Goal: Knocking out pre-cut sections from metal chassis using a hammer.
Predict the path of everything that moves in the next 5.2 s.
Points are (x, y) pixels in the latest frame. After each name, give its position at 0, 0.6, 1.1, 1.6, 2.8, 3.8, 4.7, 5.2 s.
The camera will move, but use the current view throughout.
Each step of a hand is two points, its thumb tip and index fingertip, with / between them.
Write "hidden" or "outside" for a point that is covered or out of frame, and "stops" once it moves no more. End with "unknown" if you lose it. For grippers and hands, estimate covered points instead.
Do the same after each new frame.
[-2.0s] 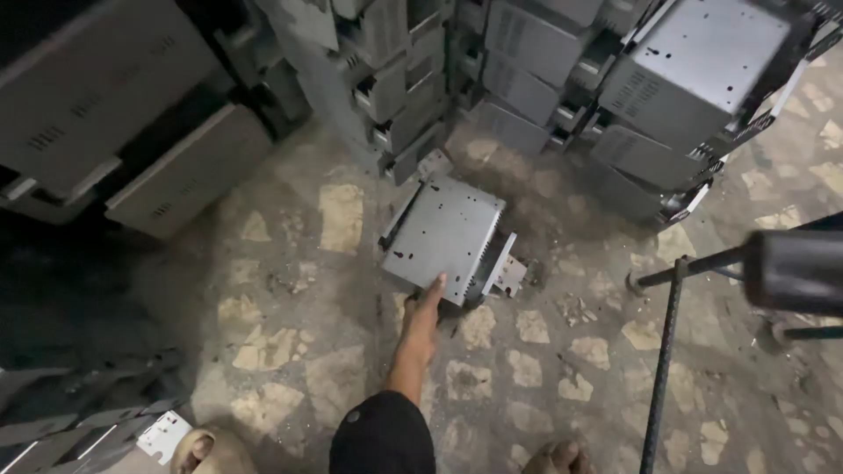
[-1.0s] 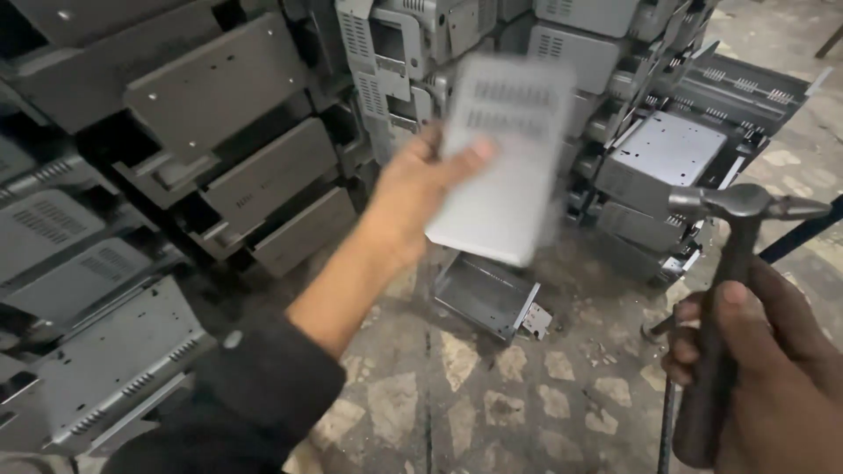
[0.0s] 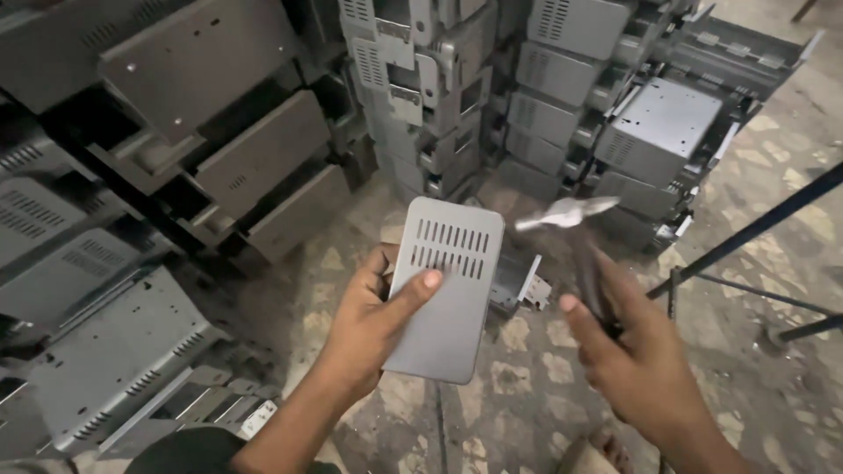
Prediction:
hammer with dark handle: (584, 263) (658, 250) (677, 246) (667, 238) (672, 257) (598, 256) (612, 247) (566, 259)
right hand: (572, 315)/(581, 260) (621, 288)/(670, 217) (630, 282)/(687, 218) (637, 279)/(671, 213) (626, 293)/(684, 229) (588, 306)/(613, 238) (589, 302)/(624, 236) (562, 305)/(583, 239)

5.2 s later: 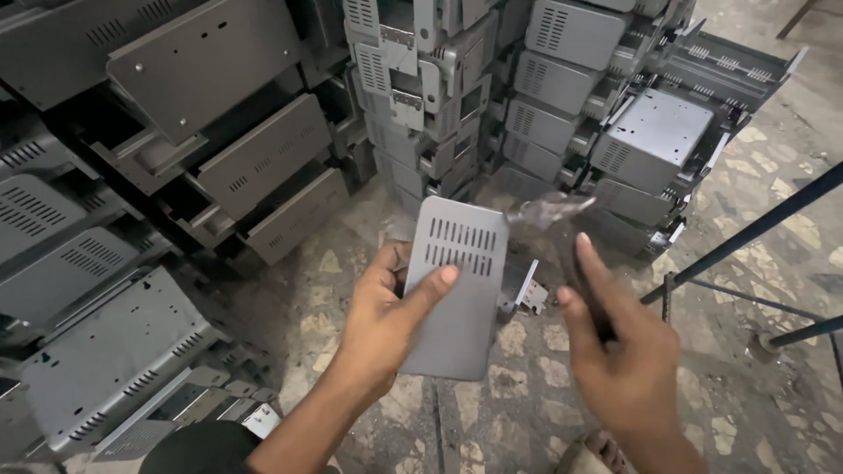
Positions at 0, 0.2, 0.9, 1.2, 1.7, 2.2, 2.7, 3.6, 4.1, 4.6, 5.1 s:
hammer with dark handle: (570, 259) (632, 255) (575, 258) (647, 234) (593, 260) (607, 269) (627, 387) (543, 357) (595, 349) (662, 340) (612, 338)
grey vented metal chassis: (453, 288) (444, 280) (448, 285) (462, 293) (452, 290) (416, 256) (406, 261) (423, 263) (421, 262) (421, 252) (429, 248)
left hand: (444, 276)/(435, 261) (433, 268)/(425, 254) (437, 272)/(429, 255) (449, 281)/(442, 272) (439, 276)/(431, 263) (385, 234)/(387, 237) (365, 230)/(386, 233) (377, 233)/(400, 246) (376, 232)/(395, 244) (378, 228)/(390, 240) (387, 225)/(401, 223)
right hand: (566, 304)/(587, 240) (622, 284)/(644, 227) (576, 295)/(590, 227) (637, 274)/(644, 211) (600, 299)/(603, 231) (589, 317)/(614, 245) (579, 383)/(562, 359) (553, 376)/(556, 342) (548, 348)/(545, 328) (626, 332)/(611, 337) (596, 331)/(571, 361)

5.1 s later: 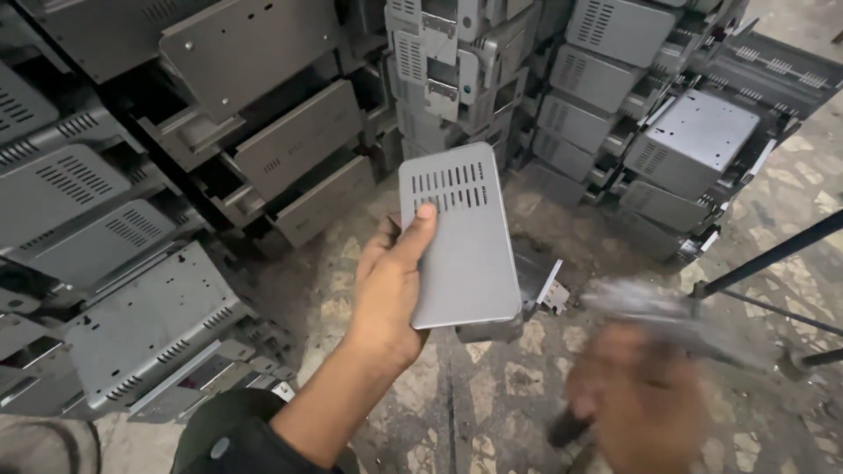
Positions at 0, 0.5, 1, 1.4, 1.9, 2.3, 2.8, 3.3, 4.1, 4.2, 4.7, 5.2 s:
hammer with dark handle: (645, 342) (595, 321) (644, 272) (639, 274) (665, 273) (629, 261) (646, 275) (651, 279) (636, 279) (679, 277) (679, 317) (620, 282)
grey vented metal chassis: (460, 240) (443, 235) (433, 224) (436, 239) (439, 242) (426, 239) (451, 249) (443, 237) (435, 228) (433, 230) (430, 222) (436, 227)
left hand: (420, 213)/(432, 213) (416, 221)/(425, 227) (440, 249)/(438, 221) (452, 263)/(445, 240) (458, 268)/(448, 236) (447, 265)/(436, 237) (472, 290)/(469, 244) (460, 285)/(454, 233) (453, 273)/(442, 219) (453, 269)/(444, 215) (453, 265)/(440, 214) (458, 264)/(450, 221)
right hand: (629, 333)/(599, 363) (585, 335)/(579, 307) (654, 292)/(642, 233) (634, 311)/(660, 232) (636, 311)/(693, 238) (616, 310)/(647, 228) (669, 328)/(649, 264) (659, 330)/(664, 246) (631, 337)/(658, 251) (651, 337)/(699, 256) (665, 356)/(679, 331) (616, 330)/(638, 270)

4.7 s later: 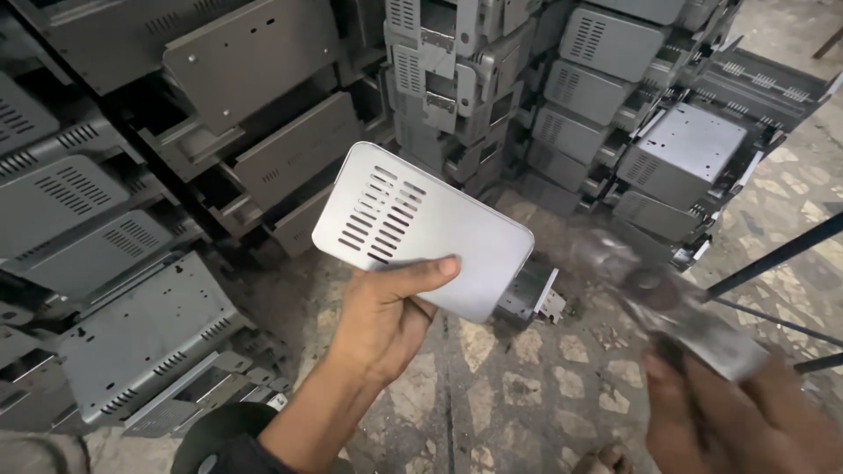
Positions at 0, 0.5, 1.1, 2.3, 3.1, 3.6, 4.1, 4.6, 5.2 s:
hammer with dark handle: (665, 323) (608, 290) (686, 257) (659, 336) (696, 296) (689, 300) (724, 303) (700, 320) (628, 303)
grey vented metal chassis: (424, 232) (430, 237) (461, 260) (512, 276) (479, 268) (464, 267) (445, 261) (430, 249) (442, 248)
left hand: (447, 274)/(434, 224) (452, 273)/(444, 231) (471, 303)/(462, 249) (460, 266)/(491, 229) (456, 308)/(459, 228) (436, 309)/(448, 226) (423, 296)/(423, 224) (410, 278)/(405, 212) (418, 279)/(416, 213)
right hand: (652, 362)/(665, 336) (605, 336)/(625, 278) (680, 292)/(711, 232) (575, 366)/(621, 346) (655, 302)/(665, 315) (649, 318)/(666, 325) (667, 307)/(667, 313) (637, 306)/(641, 304) (593, 308)/(599, 314)

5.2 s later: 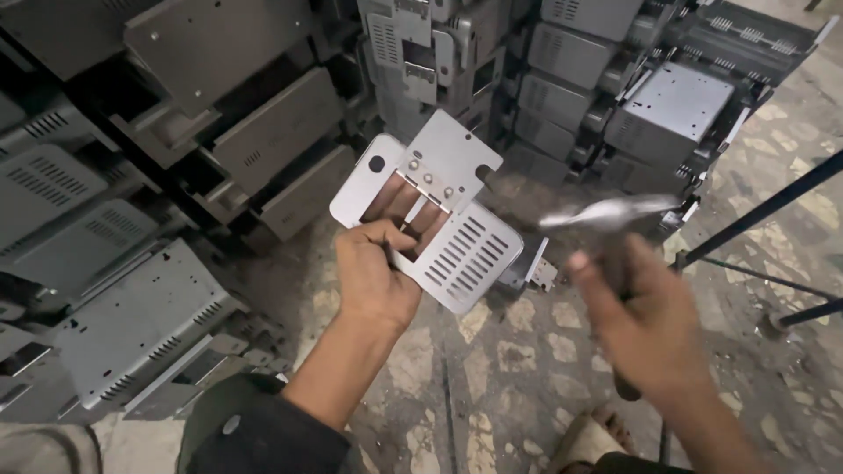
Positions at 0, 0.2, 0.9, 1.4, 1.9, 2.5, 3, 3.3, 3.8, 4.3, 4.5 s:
hammer with dark handle: (613, 263) (691, 244) (621, 262) (634, 258) (633, 225) (617, 247) (631, 227) (610, 240) (651, 224) (606, 258) (626, 239)
grey vented metal chassis: (427, 220) (428, 222) (406, 207) (419, 200) (422, 204) (432, 207) (471, 299) stops
left hand: (404, 251)/(399, 186) (407, 248)/(402, 183) (391, 234)/(378, 175) (399, 231)/(390, 181) (402, 234)/(394, 173) (411, 235)/(411, 177) (442, 292)/(472, 261) (447, 295)/(485, 266) (444, 290)/(486, 264) (448, 284)/(473, 253) (447, 285)/(486, 257)
right hand: (578, 270)/(585, 276) (631, 242)/(629, 240) (589, 251)/(593, 255) (584, 247)/(595, 250) (599, 219)/(597, 225) (584, 244)/(581, 242) (625, 216)/(613, 190) (609, 239)/(596, 207) (644, 226)/(632, 195) (598, 264)/(588, 224) (619, 243)/(615, 199)

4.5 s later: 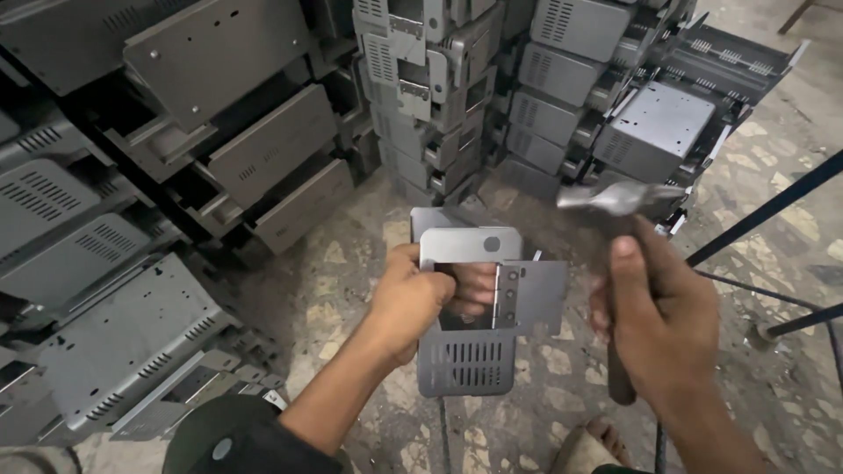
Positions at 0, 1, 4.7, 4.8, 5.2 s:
hammer with dark handle: (622, 250) (601, 256) hidden hidden (739, 252)
grey vented metal chassis: (531, 255) hidden (494, 296) (487, 298) (503, 263)
left hand: (446, 296)/(484, 268) (442, 295)/(479, 265) (510, 342)/(494, 324) (498, 352)/(487, 341) (508, 227)/(491, 251)

